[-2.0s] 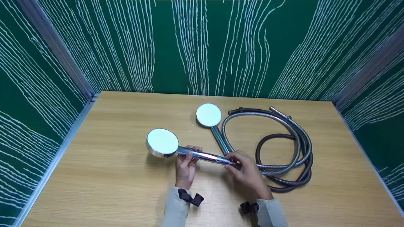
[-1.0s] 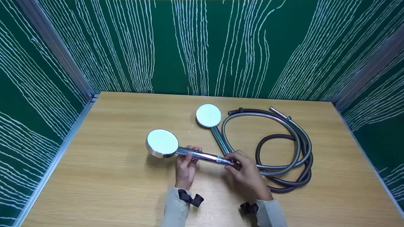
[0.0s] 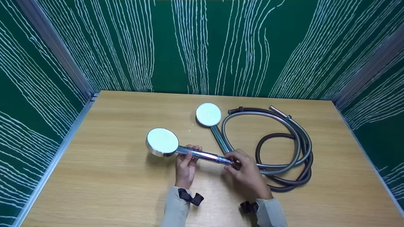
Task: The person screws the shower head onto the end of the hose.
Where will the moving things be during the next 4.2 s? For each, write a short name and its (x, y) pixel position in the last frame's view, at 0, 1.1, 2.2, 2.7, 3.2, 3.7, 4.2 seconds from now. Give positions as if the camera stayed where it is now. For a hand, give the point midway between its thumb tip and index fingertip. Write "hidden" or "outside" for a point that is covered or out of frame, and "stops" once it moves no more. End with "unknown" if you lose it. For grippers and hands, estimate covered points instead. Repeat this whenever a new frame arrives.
chrome shower head with white round face: (180, 149) (181, 150) (183, 149) (187, 141) (193, 136) stops
left hand: (199, 147) (199, 148) (201, 145) (203, 142) (209, 142) (207, 144) (202, 152)

